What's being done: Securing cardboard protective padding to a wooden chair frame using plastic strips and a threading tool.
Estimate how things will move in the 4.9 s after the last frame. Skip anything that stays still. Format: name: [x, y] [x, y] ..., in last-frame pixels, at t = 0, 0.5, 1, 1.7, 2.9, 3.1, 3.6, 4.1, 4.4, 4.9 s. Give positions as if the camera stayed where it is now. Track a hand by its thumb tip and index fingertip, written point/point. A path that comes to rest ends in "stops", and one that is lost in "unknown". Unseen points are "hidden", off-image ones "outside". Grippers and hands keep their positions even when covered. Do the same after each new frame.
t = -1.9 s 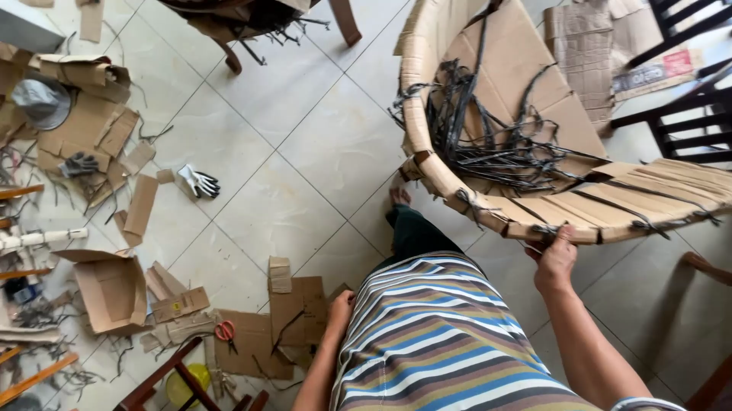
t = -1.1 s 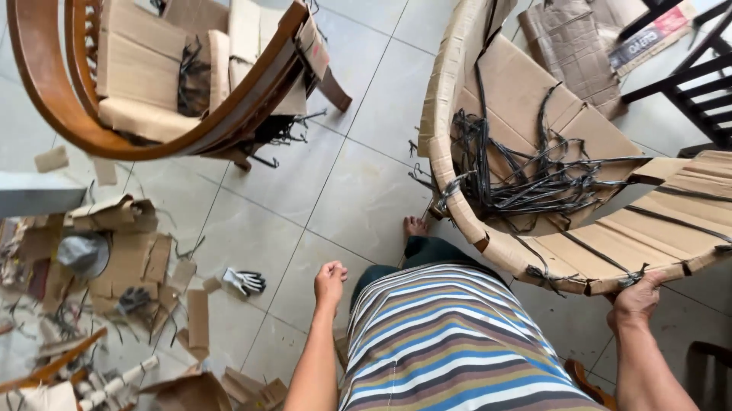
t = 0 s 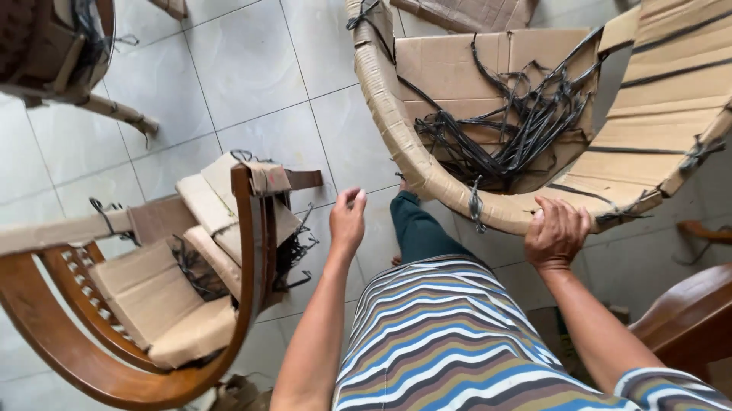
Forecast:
black plastic strip: hidden hidden [486, 141] [496, 93] [475, 70] [477, 70] [453, 50] [409, 56] [439, 26] [499, 4]
left hand: [363, 191]/[358, 188] [380, 88]/[346, 77] [376, 87]/[346, 81] [380, 84]/[352, 79] [382, 73]/[383, 94] [383, 69]/[383, 91] [388, 42]/[387, 49] [399, 40]/[398, 54] [386, 33]/[384, 53] [370, 56]/[373, 38]
right hand: [540, 214]/[537, 199] [539, 211]/[532, 198] [498, 145]/[496, 138] [521, 102]/[517, 94] [558, 94]/[570, 60] [577, 79]/[584, 54] [509, 96]/[519, 81] [423, 54]/[411, 68] [476, 45]/[458, 57] [497, 25]/[477, 38]

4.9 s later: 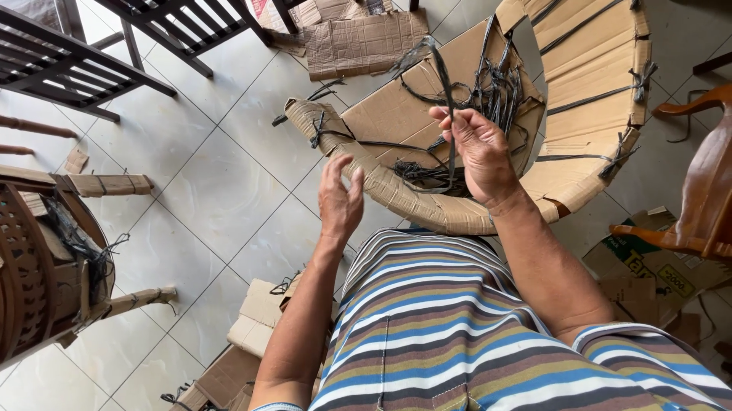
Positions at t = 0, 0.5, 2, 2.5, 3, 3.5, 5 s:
black plastic strip: [447, 97] [491, 106] [477, 131] [416, 155] [402, 178] [375, 149] [374, 147]
left hand: [357, 171]/[351, 155] [394, 153]/[404, 172] [310, 168]/[316, 183] [369, 171]/[371, 184] [366, 180]/[370, 194] [334, 181]/[341, 191] [311, 199]/[304, 213]
right hand: [455, 113]/[444, 126] [534, 69]/[520, 72] [618, 49]/[606, 58] [540, 80]/[544, 51] [431, 164]/[429, 173] [442, 123]/[441, 130] [411, 130]/[419, 141]

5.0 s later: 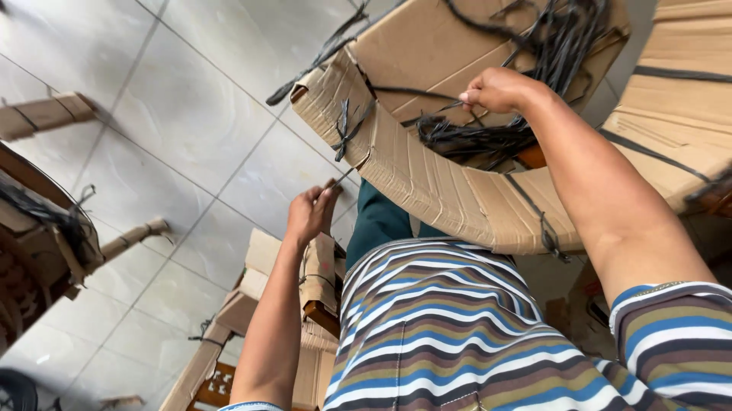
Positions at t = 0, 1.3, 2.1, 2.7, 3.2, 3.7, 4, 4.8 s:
black plastic strip: [409, 122] [432, 140] [437, 165] [439, 182] [426, 198] [420, 202] [418, 202] [411, 191]
left hand: [329, 190]/[321, 208] [333, 231]/[335, 224] [334, 222]/[331, 232] [371, 222]/[379, 229] [426, 201]/[419, 185] [418, 198]/[421, 194] [412, 200]/[413, 197] [393, 192]/[394, 190]
right hand: [461, 97]/[469, 112] [516, 130]/[509, 141] [498, 151]/[497, 166] [449, 191]/[456, 197] [436, 206]/[441, 211] [428, 194]/[418, 194] [411, 194]/[410, 196] [438, 178]/[432, 184]

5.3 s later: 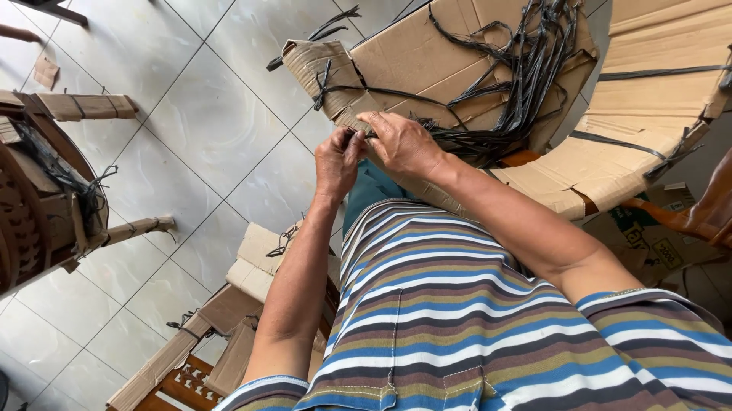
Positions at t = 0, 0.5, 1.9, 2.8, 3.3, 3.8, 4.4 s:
left hand: [364, 132]/[364, 144] [350, 122]/[356, 139] [355, 145]/[352, 161] [373, 141]/[369, 129] [347, 137]/[353, 132] [364, 156]/[360, 166] [371, 141]/[367, 130]
right hand: [375, 140]/[358, 115] [357, 140]/[360, 139] [367, 129]/[373, 132] [389, 130]/[396, 137] [391, 125]/[396, 135] [391, 124]/[397, 133] [385, 129]/[390, 137]

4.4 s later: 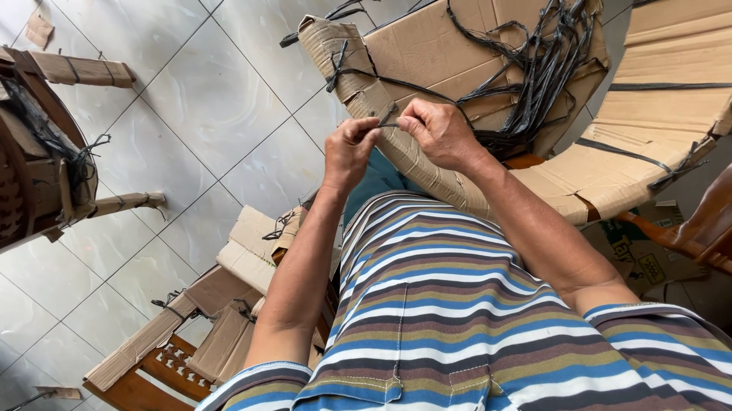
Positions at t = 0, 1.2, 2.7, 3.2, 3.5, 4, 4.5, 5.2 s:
black plastic strip: [384, 121] [363, 118] [364, 115] [366, 119] [366, 118] [374, 120] [382, 108] [382, 108]
left hand: [380, 130]/[377, 118] [369, 116]/[360, 112] [364, 133]/[358, 111] [372, 131]/[367, 129] [369, 132]/[368, 134] [358, 138]/[358, 139] [437, 120]/[422, 129] [429, 110]/[422, 118]
right hand: [399, 117]/[402, 126] [373, 118]/[373, 123] [373, 126]/[376, 128] [373, 126]/[372, 129] [372, 123]/[369, 122] [395, 120]/[395, 102] [423, 171]/[420, 152] [513, 137]/[507, 125]

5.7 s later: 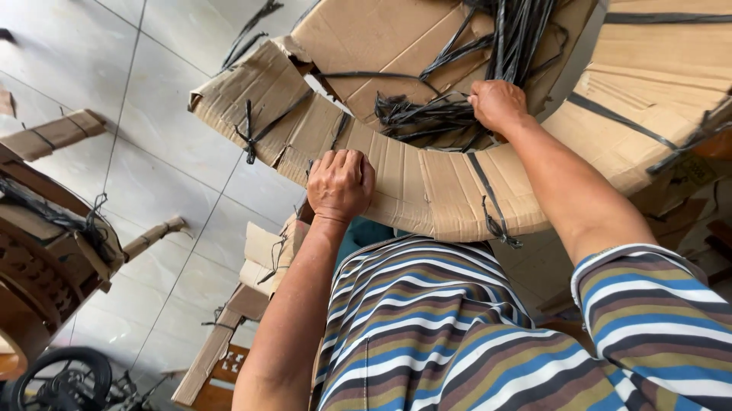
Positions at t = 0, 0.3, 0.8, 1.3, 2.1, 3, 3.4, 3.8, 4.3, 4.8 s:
black plastic strip: [467, 98] [438, 67] [373, 166] [363, 255] [461, 354] [525, 201] [566, 149] [529, 176] [512, 165] [455, 197]
left hand: [362, 159]/[359, 167] [368, 164]/[364, 163] [394, 208]/[415, 221] [266, 247]/[295, 254] [361, 338]/[346, 314] [382, 257]/[399, 246] [376, 227]/[381, 223] [395, 203]/[400, 200] [389, 207]/[395, 203] [398, 243]/[407, 237]
right hand: [473, 96]/[476, 102] [458, 88]/[457, 86] [392, 215]/[390, 189] [452, 248]/[451, 256] [521, 325]/[531, 332] [533, 197]/[531, 198] [481, 84]/[478, 89] [422, 139]/[421, 140] [440, 126]/[445, 135] [468, 194]/[471, 189]

